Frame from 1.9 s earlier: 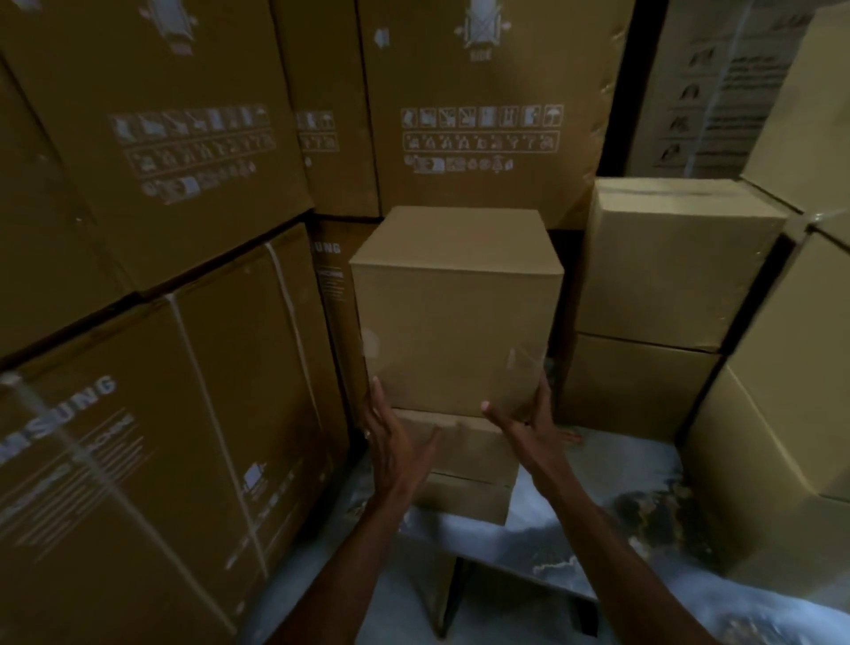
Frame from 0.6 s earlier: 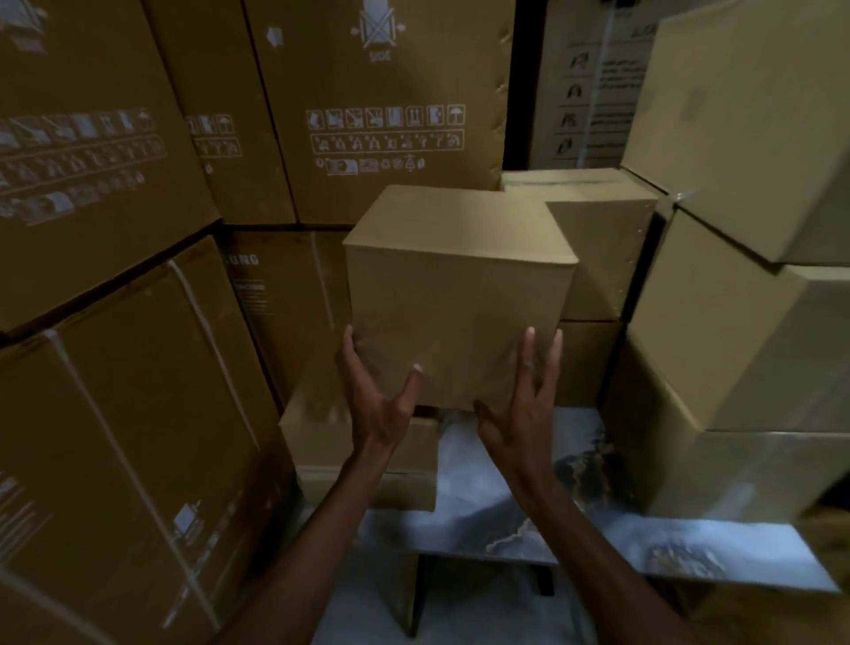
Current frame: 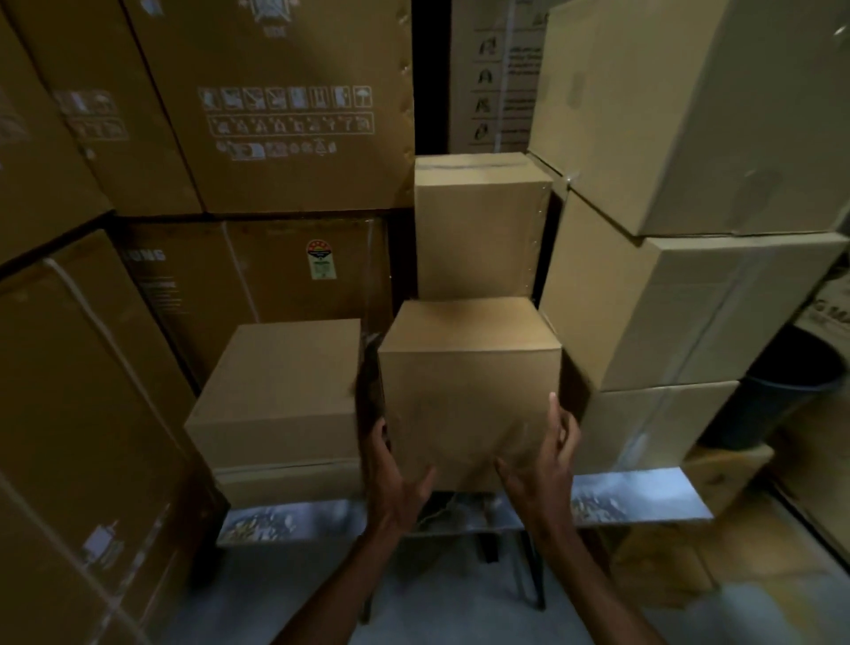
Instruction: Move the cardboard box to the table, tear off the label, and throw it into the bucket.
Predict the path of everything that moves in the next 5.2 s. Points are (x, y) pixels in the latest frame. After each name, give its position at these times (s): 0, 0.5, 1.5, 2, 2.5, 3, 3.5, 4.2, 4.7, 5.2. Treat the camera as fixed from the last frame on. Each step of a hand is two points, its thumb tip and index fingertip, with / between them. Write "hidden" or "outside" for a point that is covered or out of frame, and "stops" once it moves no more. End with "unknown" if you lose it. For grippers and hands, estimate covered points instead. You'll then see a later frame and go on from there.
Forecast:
plain brown cardboard box: (470, 392) (450, 414) (465, 401) (467, 397) (468, 401) (459, 401) (485, 404) (473, 397) (472, 400) (483, 390)
left hand: (435, 466)/(383, 417) (431, 487)/(380, 442) (433, 441)/(424, 396) (473, 481)/(472, 411) (441, 479)/(438, 403) (507, 455)/(494, 413) (419, 430)/(437, 393) (551, 444)/(509, 410) (438, 427)/(438, 391) (468, 438)/(459, 407)
right hand: (492, 459)/(557, 397) (471, 551)/(497, 487) (521, 437)/(496, 399) (521, 401)/(514, 390) (482, 436)/(502, 419) (547, 408)/(522, 371) (513, 460)/(497, 406) (563, 405)/(533, 369) (512, 415)/(495, 393) (491, 457)/(502, 389)

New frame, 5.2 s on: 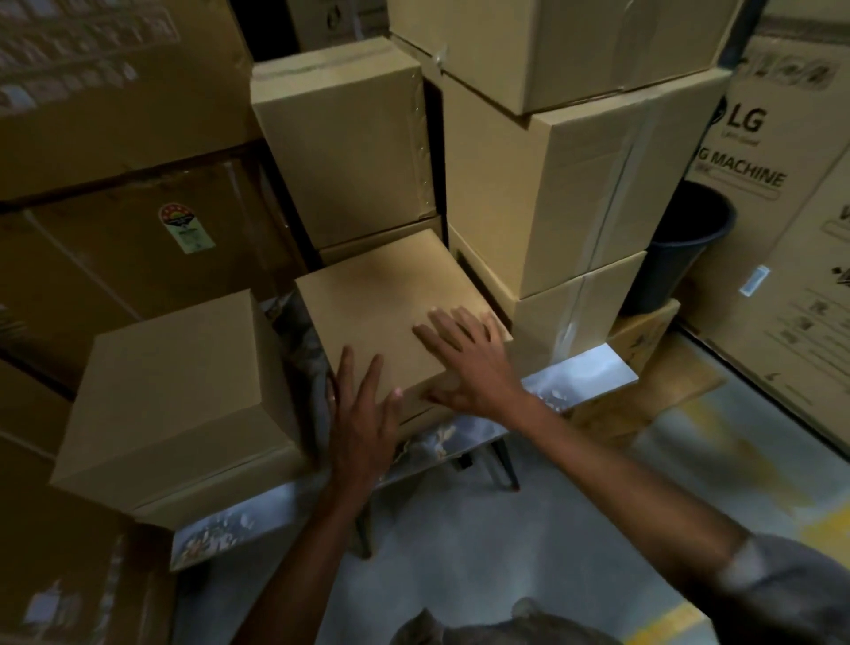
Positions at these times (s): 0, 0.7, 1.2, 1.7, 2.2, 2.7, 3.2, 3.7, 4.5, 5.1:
plain brown cardboard box: (401, 332) (415, 344) (403, 340) (404, 337) (403, 341) (404, 342) (404, 343) (406, 351) (380, 353) (393, 352)
white barcode label with clear tape: hidden hidden hidden hidden hidden (339, 285) (342, 313) (346, 336) (366, 347) (380, 347)
left hand: (396, 388)/(380, 358) (410, 455)/(390, 407) (404, 449)/(372, 404) (382, 387)/(363, 340) (404, 473)/(372, 416) (408, 504)/(379, 431) (388, 426)/(344, 368) (405, 447)/(375, 382) (359, 424)/(341, 360) (363, 397)/(328, 335)
right hand: (427, 397)/(422, 324) (432, 458)/(447, 386) (423, 447)/(431, 389) (403, 413)/(408, 334) (429, 453)/(425, 392) (449, 494)/(435, 420) (404, 397)/(403, 358) (430, 346)/(417, 333) (435, 390)/(407, 336) (387, 386)/(365, 324)

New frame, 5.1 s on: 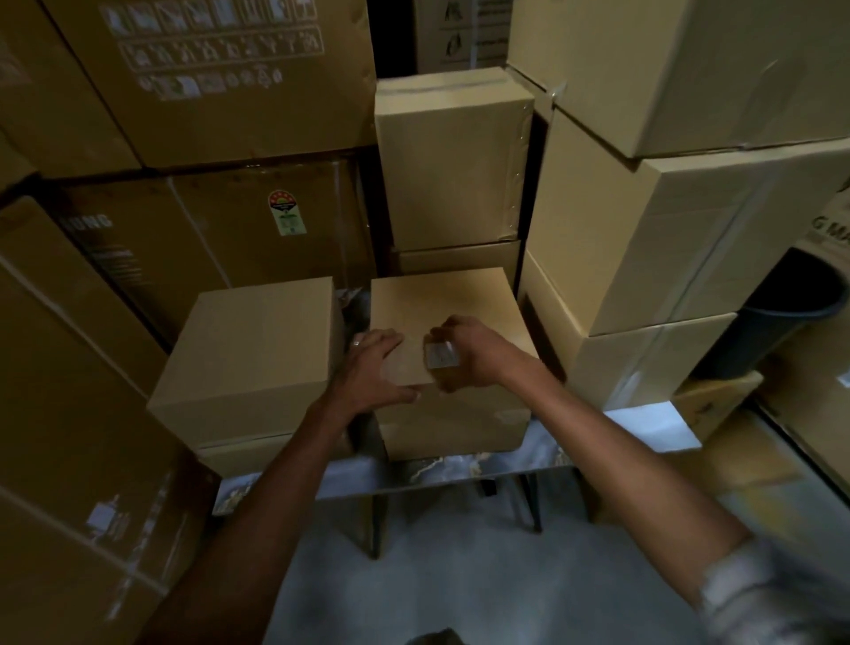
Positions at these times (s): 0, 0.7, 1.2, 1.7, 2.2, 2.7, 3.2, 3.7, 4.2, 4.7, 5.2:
white barcode label with clear tape: (442, 354) (445, 361) (446, 363) (446, 363) (463, 358) (481, 341) (505, 333) (515, 333) (623, 345) (762, 317) (793, 267)
left hand: (418, 397)/(396, 333) (427, 405)/(404, 348) (428, 408)/(418, 361) (425, 409)/(414, 363) (434, 407)/(424, 349) (460, 398)/(391, 316) (464, 389)/(427, 326) (471, 402)/(440, 336) (568, 396)/(569, 358) (709, 371)/(709, 344) (748, 345)/(745, 325)
right hand: (442, 392)/(432, 329) (450, 398)/(431, 341) (446, 395)/(431, 346) (447, 398)/(433, 350) (460, 360)/(467, 352) (498, 342)/(491, 338) (527, 331)/(515, 321) (547, 346)/(547, 332) (654, 372)/(658, 361) (791, 338)/(798, 329) (817, 279)/(819, 274)

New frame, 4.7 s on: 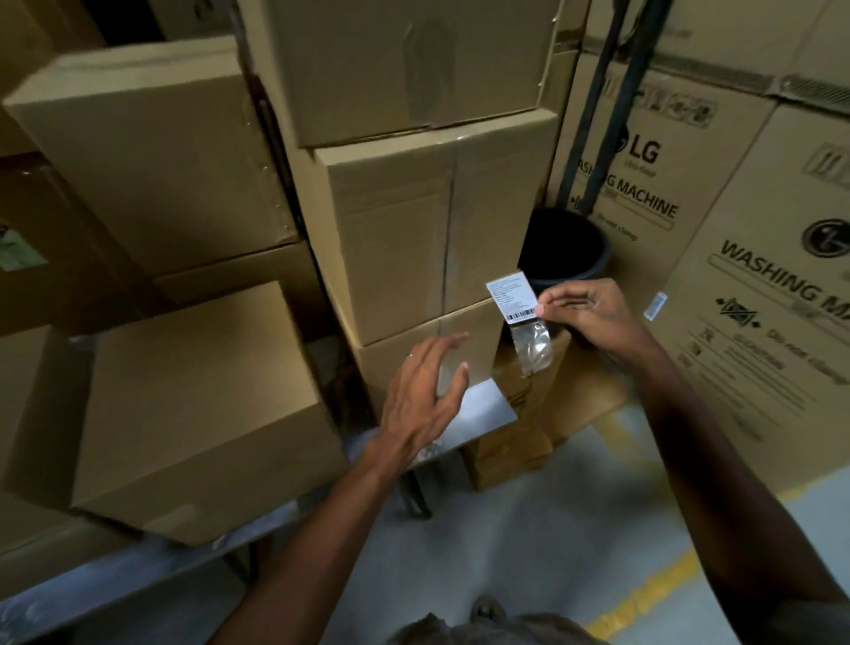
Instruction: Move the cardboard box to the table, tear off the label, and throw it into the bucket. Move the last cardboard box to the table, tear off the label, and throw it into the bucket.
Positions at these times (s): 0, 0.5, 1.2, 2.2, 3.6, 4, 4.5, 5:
plain brown cardboard box: (206, 415) (206, 415) (206, 415) (206, 415) (268, 357) (249, 365) (267, 362) (267, 362)
taped brown cardboard box: (33, 452) (33, 452) (33, 452) (33, 452) (33, 452) (33, 452) outside (63, 431)
white barcode label with clear tape: (513, 298) (554, 236) hidden hidden hidden hidden hidden hidden
left hand: (464, 366)/(465, 337) (513, 324)/(511, 304) (515, 322)/(511, 301) (383, 355)/(390, 335) (256, 381)/(245, 363) (153, 419)/(143, 379) outside outside
right hand: (538, 315)/(539, 307) (572, 246)/(573, 241) (572, 233)/(572, 227) (408, 311)/(409, 306) (251, 390)/(247, 342) (233, 418)/(238, 338) outside (55, 432)/(27, 409)

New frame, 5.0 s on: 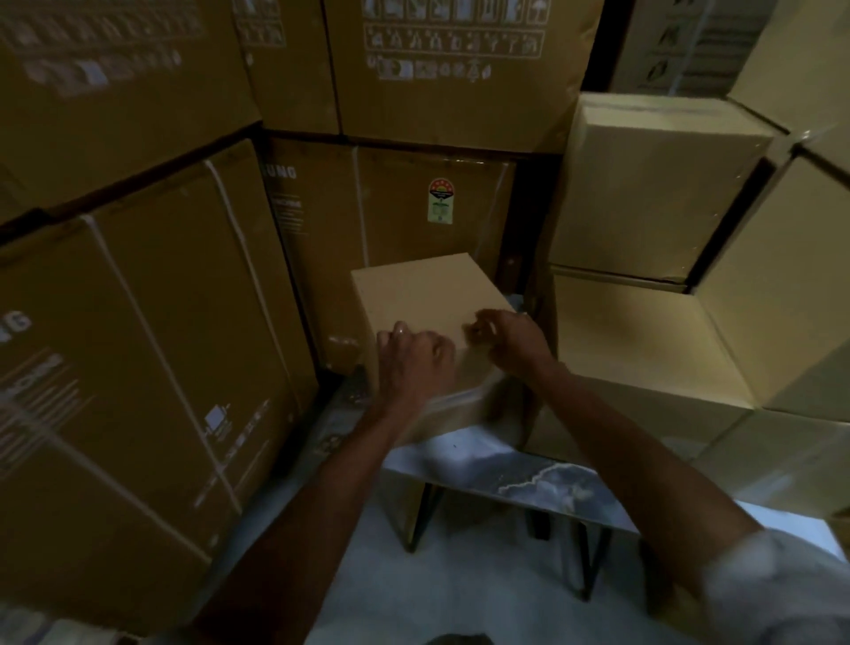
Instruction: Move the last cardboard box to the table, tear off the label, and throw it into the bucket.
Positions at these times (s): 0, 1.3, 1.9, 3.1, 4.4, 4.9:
taped brown cardboard box: (436, 343) (410, 357) (405, 358) (424, 364) (415, 342) (419, 352)
white barcode label with clear tape: hidden hidden hidden (368, 385) (414, 385) (454, 410)
left hand: (441, 342)/(437, 360) (429, 413)/(425, 361) (368, 420)/(355, 341) (348, 403)/(364, 341) (385, 371)/(381, 316) (430, 405)/(468, 365)
right hand: (497, 348)/(482, 323) (473, 381)/(452, 342) (434, 392)/(408, 342) (414, 413)/(415, 364) (444, 410)/(480, 361) (475, 403)/(488, 385)

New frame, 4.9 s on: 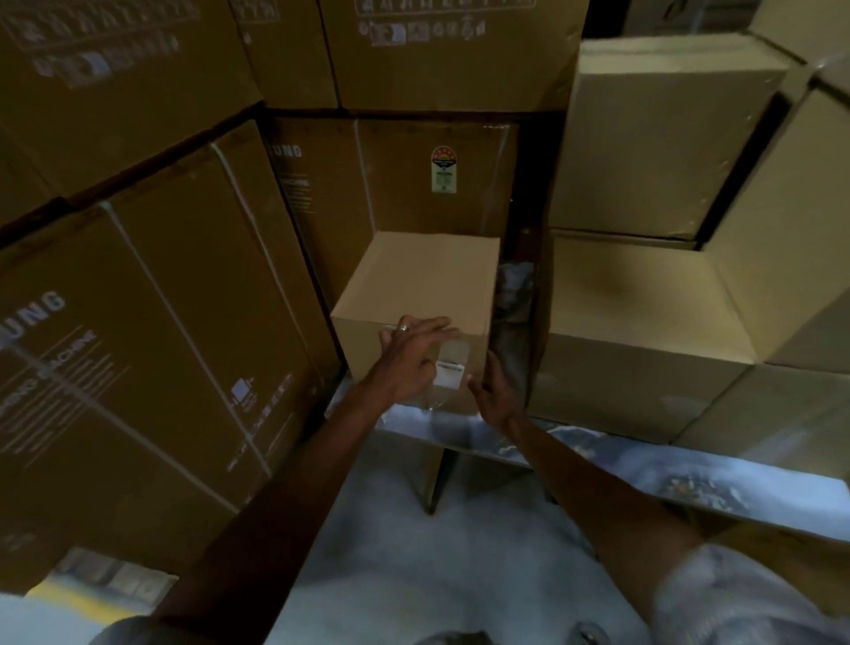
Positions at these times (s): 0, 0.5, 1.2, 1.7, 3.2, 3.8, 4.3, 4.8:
white barcode label with clear tape: (449, 374) (456, 369) (456, 369) (456, 369) (483, 388) (504, 398) (554, 430) (734, 495)
left hand: (421, 368)/(459, 328) (423, 345)/(449, 306) (416, 353)/(448, 307) (416, 354)/(450, 307) (418, 354)/(448, 309) (421, 351)/(448, 308) (503, 401)/(517, 369) (654, 473)/(665, 453)
right hand: (467, 365)/(486, 350) (461, 408)/(460, 402) (440, 403)/(445, 404) (446, 403)/(451, 417) (472, 393)/(485, 386) (498, 413)/(500, 405) (550, 443)/(546, 431) (719, 505)/(705, 496)

